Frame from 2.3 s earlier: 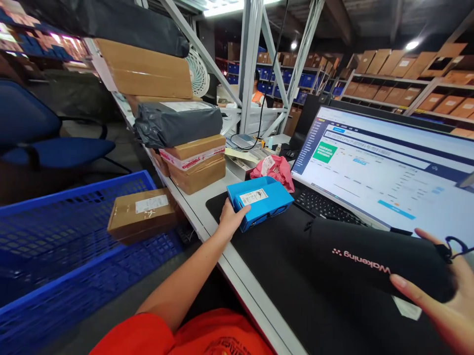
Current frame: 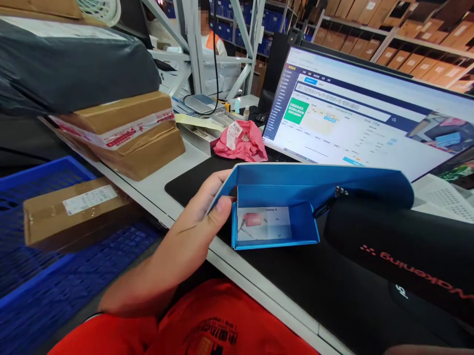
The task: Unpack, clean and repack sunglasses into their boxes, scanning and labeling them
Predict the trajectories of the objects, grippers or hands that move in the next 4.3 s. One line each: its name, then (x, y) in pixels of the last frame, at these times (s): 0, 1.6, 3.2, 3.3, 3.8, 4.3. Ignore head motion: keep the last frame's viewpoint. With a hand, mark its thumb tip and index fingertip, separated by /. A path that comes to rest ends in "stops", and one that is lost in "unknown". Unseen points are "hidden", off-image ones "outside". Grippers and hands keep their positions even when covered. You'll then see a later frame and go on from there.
blue Wakening sunglasses box: (285, 205) hidden (280, 245) (279, 246) (279, 239) (278, 239)

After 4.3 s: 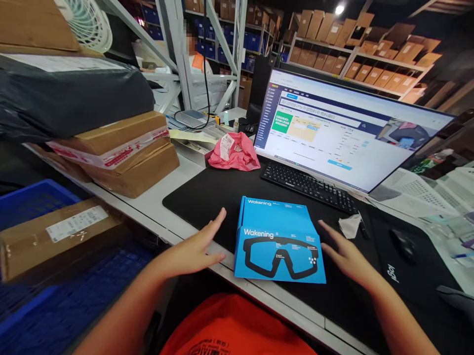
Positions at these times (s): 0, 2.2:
blue Wakening sunglasses box: (278, 240) (279, 196)
grey handheld barcode scanner: (459, 301) (388, 278)
left hand: (229, 249)/(228, 210) (258, 201)/(272, 206)
right hand: (321, 242)/(317, 220) (382, 293)/(376, 300)

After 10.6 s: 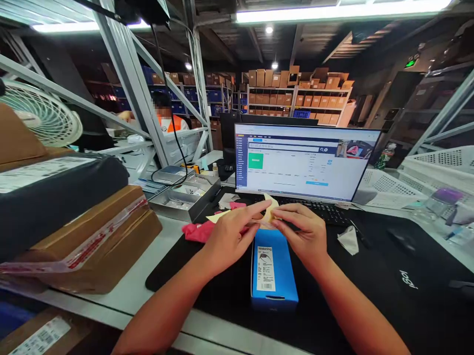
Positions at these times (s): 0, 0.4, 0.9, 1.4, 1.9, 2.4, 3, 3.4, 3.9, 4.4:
yellow sticker sheet: (252, 209) (249, 211) (249, 207) (248, 211) (189, 185) (178, 186) (180, 189) (178, 188) (185, 159) (171, 198)
left hand: (256, 224)/(270, 203) (258, 228)/(267, 222) (261, 225)/(270, 223) (255, 222)/(265, 219) (189, 177)/(175, 170) (174, 192)/(158, 182) (176, 192)/(162, 182) (175, 189)/(160, 181) (179, 174)/(180, 171) (187, 189)/(178, 187)
right hand: (274, 219)/(269, 214) (271, 226)/(270, 221) (274, 225)/(274, 219) (280, 229)/(277, 231) (282, 256)/(283, 263) (277, 255)/(280, 263) (279, 257)/(282, 267) (273, 259)/(266, 258) (278, 267)/(261, 246) (277, 251)/(268, 236)

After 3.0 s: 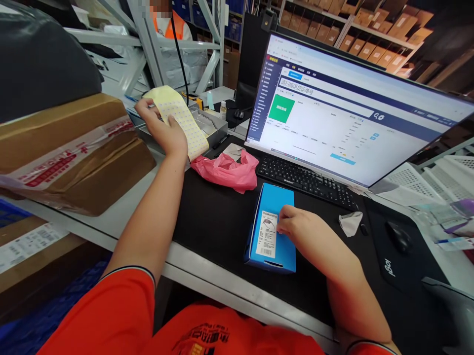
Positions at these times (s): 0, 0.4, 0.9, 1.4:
yellow sticker sheet: (178, 120) (175, 118) (188, 75) (165, 129)
left hand: (172, 123)/(152, 102) (170, 119)/(150, 100) (176, 97)/(179, 93) (186, 123)/(175, 117)
right hand: (284, 227)/(284, 238) (277, 228)/(269, 225) (279, 236)/(266, 211) (285, 222)/(277, 203)

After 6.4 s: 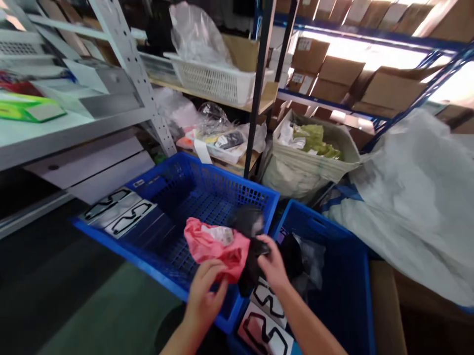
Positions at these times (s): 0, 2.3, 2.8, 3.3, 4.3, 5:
left hand: (221, 274)/(226, 274) (157, 354)/(154, 338) outside unknown

